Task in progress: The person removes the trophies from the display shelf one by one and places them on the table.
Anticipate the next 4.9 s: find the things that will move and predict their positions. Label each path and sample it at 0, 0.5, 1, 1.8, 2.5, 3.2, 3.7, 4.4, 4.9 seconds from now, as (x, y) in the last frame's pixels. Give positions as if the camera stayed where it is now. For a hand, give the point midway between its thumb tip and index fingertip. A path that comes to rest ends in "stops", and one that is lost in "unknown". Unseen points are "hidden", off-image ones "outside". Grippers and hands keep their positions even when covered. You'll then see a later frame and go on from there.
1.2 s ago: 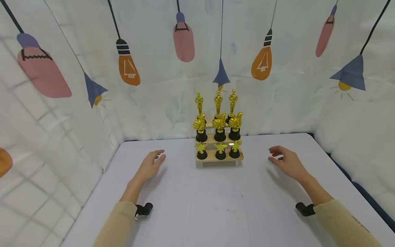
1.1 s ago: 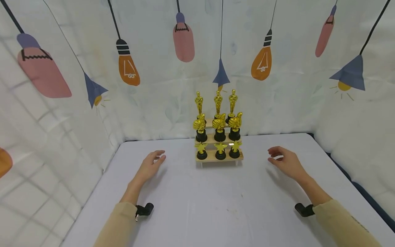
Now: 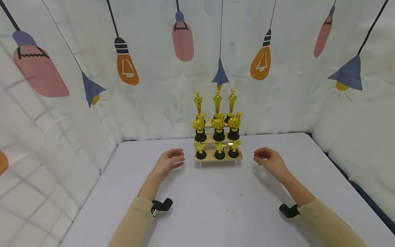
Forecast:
left hand: (176, 155) (183, 155) (188, 154) stops
right hand: (250, 156) (243, 155) (238, 155) (233, 152) (230, 153) stops

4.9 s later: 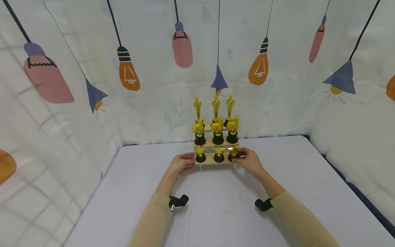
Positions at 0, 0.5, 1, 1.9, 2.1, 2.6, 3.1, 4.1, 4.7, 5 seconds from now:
gold star trophy: (234, 154) (233, 153) (233, 154) (231, 164) (225, 169) (213, 175) (208, 174) (203, 175) stops
right hand: (229, 157) (229, 157) (229, 158) (226, 168) (220, 172) (209, 178) (203, 179) (199, 181) stops

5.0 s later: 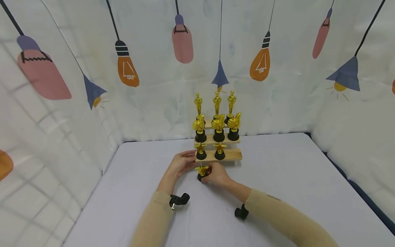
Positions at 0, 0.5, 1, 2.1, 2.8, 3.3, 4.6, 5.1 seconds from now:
right hand: (198, 178) (198, 177) (202, 177) (221, 160) (221, 152) (217, 152) (215, 157) (216, 160)

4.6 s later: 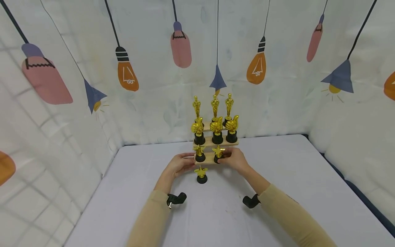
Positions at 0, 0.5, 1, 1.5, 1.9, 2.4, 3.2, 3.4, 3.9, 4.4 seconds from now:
gold star trophy: (218, 154) (219, 158) (218, 163) (216, 169) (216, 172) stops
right hand: (214, 158) (214, 162) (214, 167) (211, 173) (211, 176) (211, 177) (212, 177) (213, 177) (215, 176) (219, 172)

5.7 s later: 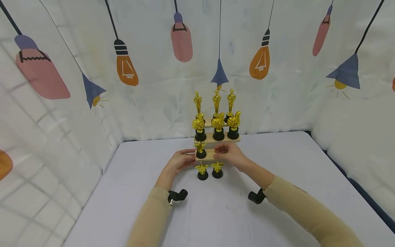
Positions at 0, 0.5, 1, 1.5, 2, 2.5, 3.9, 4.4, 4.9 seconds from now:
gold star trophy: (201, 150) (201, 150) (201, 150) (201, 150) (200, 150) (201, 151) (211, 151) (214, 152) (217, 152)
right hand: (208, 153) (204, 153) (199, 152) (197, 153) (196, 153) (196, 154) (205, 156) (209, 155) (213, 155)

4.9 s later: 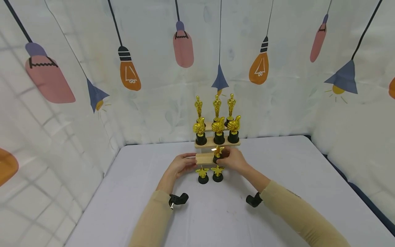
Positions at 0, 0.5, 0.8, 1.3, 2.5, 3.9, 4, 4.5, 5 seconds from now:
gold star trophy: (218, 155) (224, 155) (229, 156) (234, 162) (234, 171) stops
right hand: (213, 158) (219, 158) (224, 160) (228, 166) (228, 178) (229, 175) (230, 175) (237, 171) (241, 159)

